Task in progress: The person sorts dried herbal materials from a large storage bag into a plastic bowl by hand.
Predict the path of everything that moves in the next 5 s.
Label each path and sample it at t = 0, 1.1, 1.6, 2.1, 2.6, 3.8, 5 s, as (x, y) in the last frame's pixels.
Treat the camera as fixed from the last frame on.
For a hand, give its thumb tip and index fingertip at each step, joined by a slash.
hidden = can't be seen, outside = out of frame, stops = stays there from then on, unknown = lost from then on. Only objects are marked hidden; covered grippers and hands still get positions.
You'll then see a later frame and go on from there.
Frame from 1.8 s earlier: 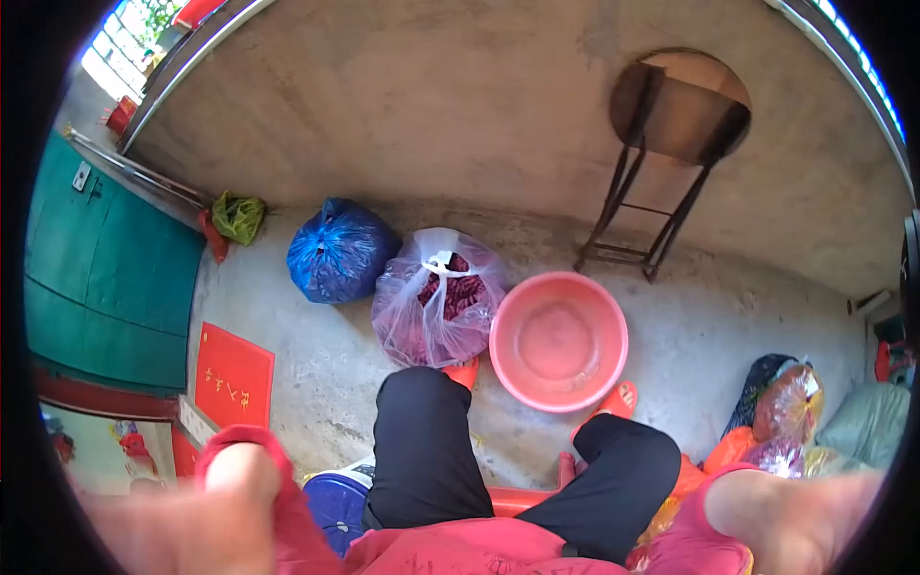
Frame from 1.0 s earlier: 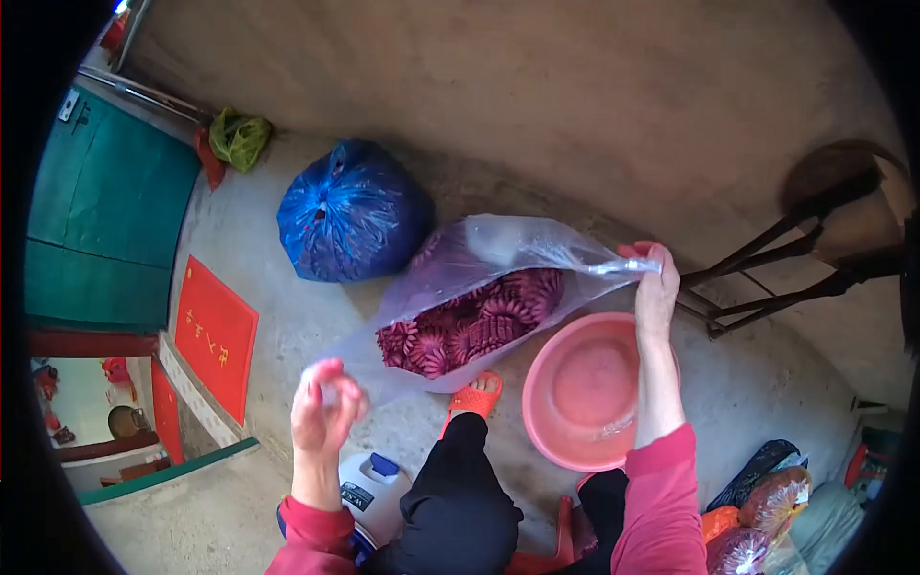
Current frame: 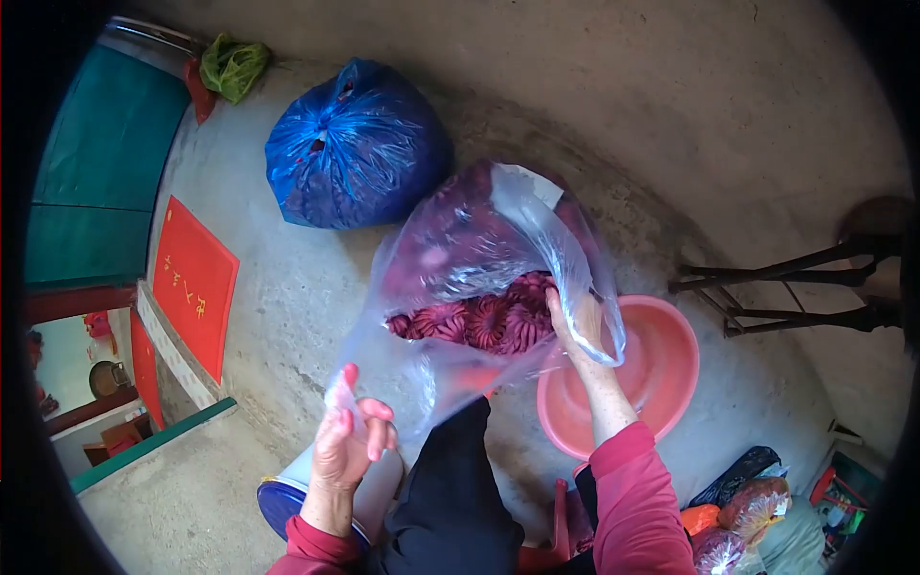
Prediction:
clear plastic bag of dark red flowers: (482, 295) (453, 277) (458, 277) (447, 266) stops
stack of dark red flower pieces: hidden (395, 290) (413, 309) (500, 335) (581, 327) (597, 332) (567, 368)
left hand: (349, 416)/(365, 381) (358, 280)/(357, 271) (378, 301)/(374, 291) (482, 320)/(487, 313) (575, 331)/(578, 309) (591, 313)/(589, 316) (556, 379)/(566, 372)
right hand: (552, 303)/(553, 296) (478, 250)/(477, 254) (451, 290)/(456, 280) (555, 369)/(556, 374) (587, 336)/(585, 326) (621, 332)/(613, 335) (630, 338)/(627, 344)

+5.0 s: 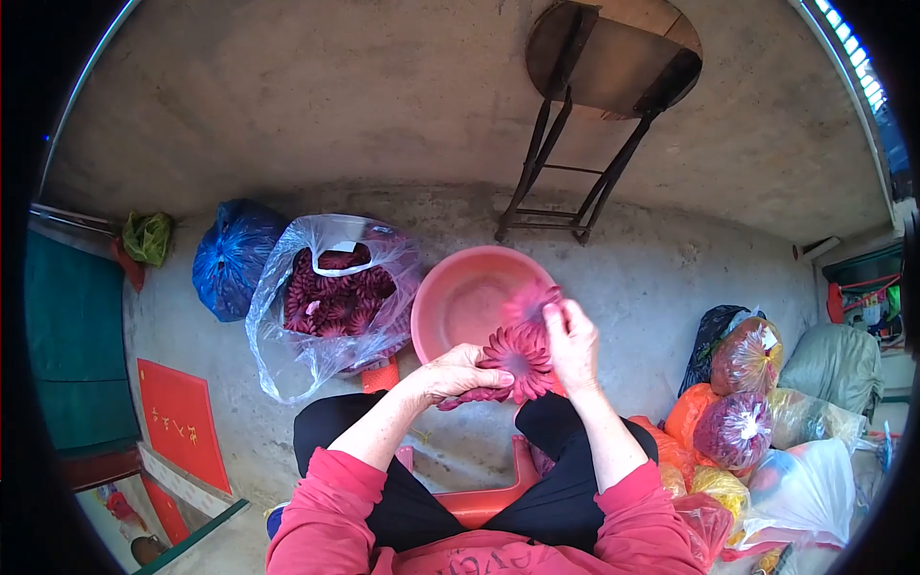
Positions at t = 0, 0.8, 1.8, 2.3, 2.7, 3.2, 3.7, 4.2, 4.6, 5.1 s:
stack of dark red flower pieces: (510, 365) (500, 367) (498, 361) (495, 343) (496, 352) (496, 350) (494, 352) (465, 352) (459, 352) (455, 363)
single dark red flower piece: (530, 308) (492, 310) stops
left hand: (506, 379)/(512, 369) (506, 345)/(504, 345) (497, 356)/(503, 346) (497, 349)/(499, 335) (502, 361)/(504, 351) (500, 344)/(502, 338) (504, 358)/(506, 351) (469, 345)/(477, 340) (465, 337)/(465, 337) (471, 339)/(474, 312)
right hand: (547, 311)/(552, 320) (518, 328)/(524, 336) (545, 311)/(545, 320) (516, 327)/(506, 336) (532, 318)/(530, 326) (524, 323)/(510, 336) (516, 329)/(515, 330) (545, 311)/(542, 312) (528, 316)/(532, 325) (516, 330)/(521, 341)

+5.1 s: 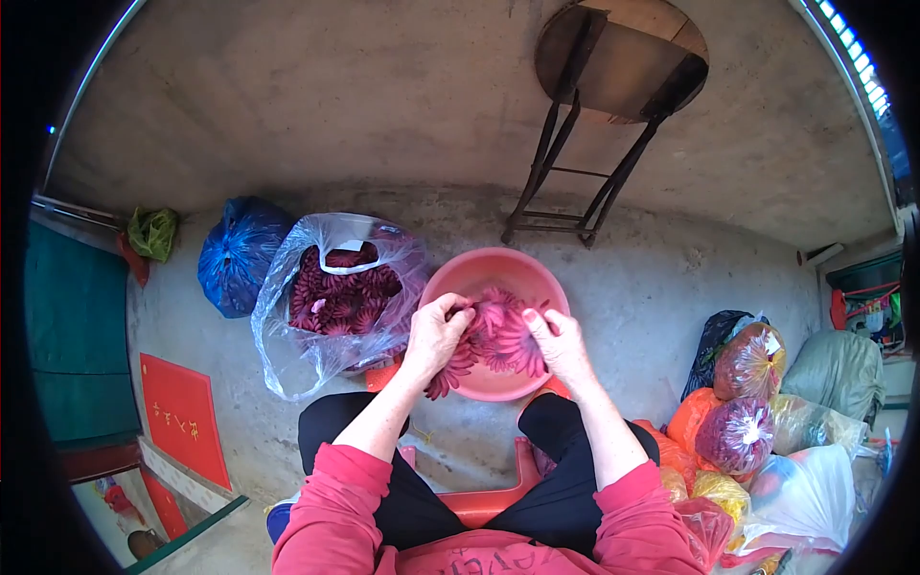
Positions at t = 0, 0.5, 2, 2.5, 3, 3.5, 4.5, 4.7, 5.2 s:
stack of dark red flower pieces: (459, 352) (487, 362) (455, 353) (481, 365) (469, 356) (466, 354) (460, 357) (481, 367) (458, 361)
left hand: (474, 329)/(478, 302) (498, 341)/(504, 326) (472, 329)/(471, 312) (497, 341)/(501, 328) (482, 326)/(480, 322) (489, 336)/(489, 321) (483, 327)/(481, 322) (496, 340)/(496, 329) (482, 329)/(478, 304)

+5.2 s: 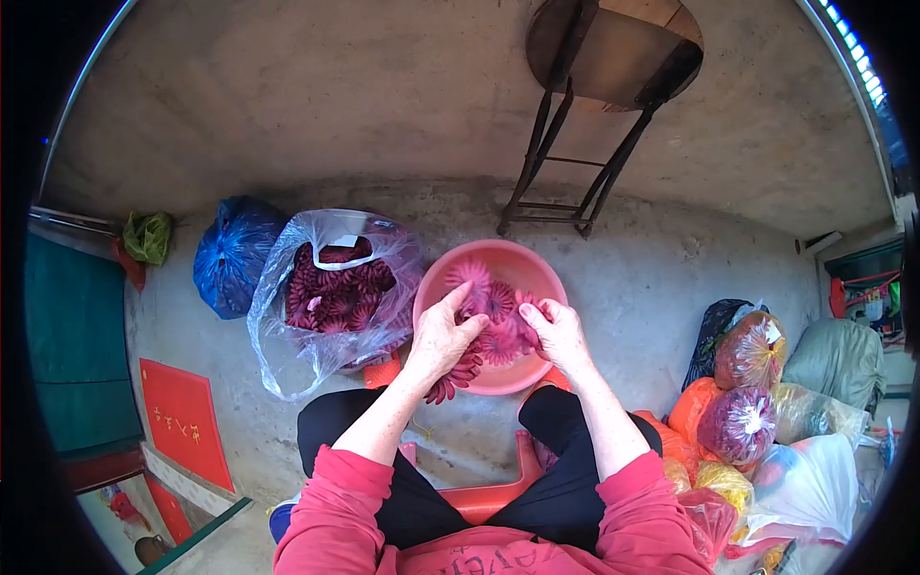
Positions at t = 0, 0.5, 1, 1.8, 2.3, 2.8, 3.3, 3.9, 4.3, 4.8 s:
stack of dark red flower pieces: (459, 356) (477, 338) (487, 338) (488, 338) (463, 354) (452, 351) (475, 354) (480, 356) (483, 359) (453, 339)
left hand: (481, 324)/(478, 299) (485, 304)/(484, 288) (498, 322)/(498, 305) (498, 324)/(497, 308) (480, 316)/(481, 312) (474, 308)/(472, 296) (497, 324)/(497, 319) (495, 316)/(497, 310) (499, 323)/(502, 320) (459, 300)/(464, 300)
right hand: (524, 310)/(526, 324) (523, 310)/(524, 309) (519, 316)/(520, 308) (515, 321)/(512, 317) (518, 326)/(521, 335) (534, 316)/(531, 314) (516, 328)/(514, 329) (508, 328)/(511, 323) (516, 322)/(523, 334) (545, 308)/(542, 318)

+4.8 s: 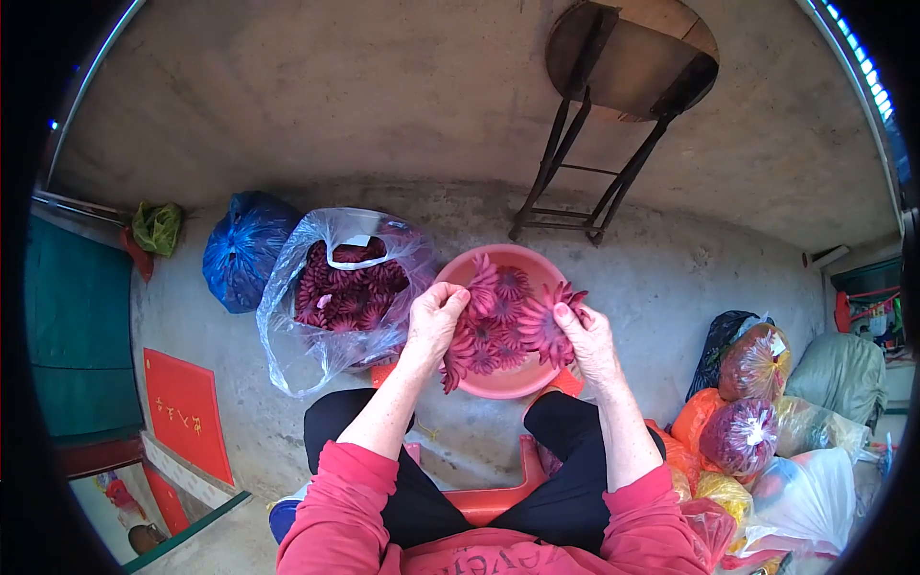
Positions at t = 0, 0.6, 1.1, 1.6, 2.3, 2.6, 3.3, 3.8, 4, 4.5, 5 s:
stack of dark red flower pieces: (460, 339) (484, 362) (485, 366) (474, 364) (460, 361) (484, 365) (486, 365) (455, 355) (456, 349) (467, 363) (469, 360)
left hand: (467, 301)/(471, 302) (503, 328)/(504, 316) (510, 328)/(510, 320) unknown
right hand: (552, 312)/(549, 321) (528, 325)/(531, 334) (530, 320)/(534, 336) (540, 318)/(540, 343) (541, 319)/(544, 335) (530, 317)/(535, 335) (526, 321)/(527, 331) (531, 323)/(527, 329) (539, 316)/(536, 320) (537, 310)/(543, 321) (544, 308)/(544, 326)

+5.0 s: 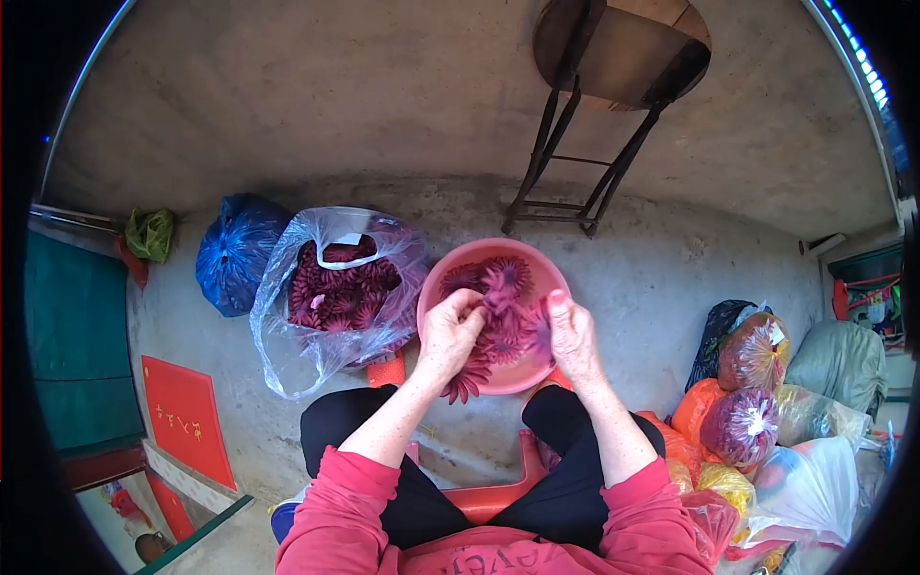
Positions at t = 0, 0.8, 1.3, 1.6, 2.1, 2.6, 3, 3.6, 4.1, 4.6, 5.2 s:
stack of dark red flower pieces: (467, 356) (480, 363) (470, 353) (480, 360) (465, 349) (482, 361) (484, 369) (477, 365) (464, 368) (481, 349) (515, 344)
left hand: (482, 317)/(486, 308) (503, 322)/(508, 310) (487, 310)/(489, 304) (500, 323)/(503, 314) (481, 303)/(481, 288) (508, 322)/(508, 299) (512, 332)/(514, 325) (497, 318)/(499, 316) (485, 321)/(486, 320) (453, 278)/(460, 276) (508, 323)/(508, 315)
right hand: (541, 302)/(541, 320) (529, 308)/(538, 321) (536, 299)/(547, 295) (525, 313)/(527, 310) (550, 296)/(545, 300) (524, 313)/(518, 319) (529, 309)/(531, 322) (517, 315)/(517, 318) (539, 310)/(549, 313) (483, 344)/(483, 342) (529, 301)/(531, 326)

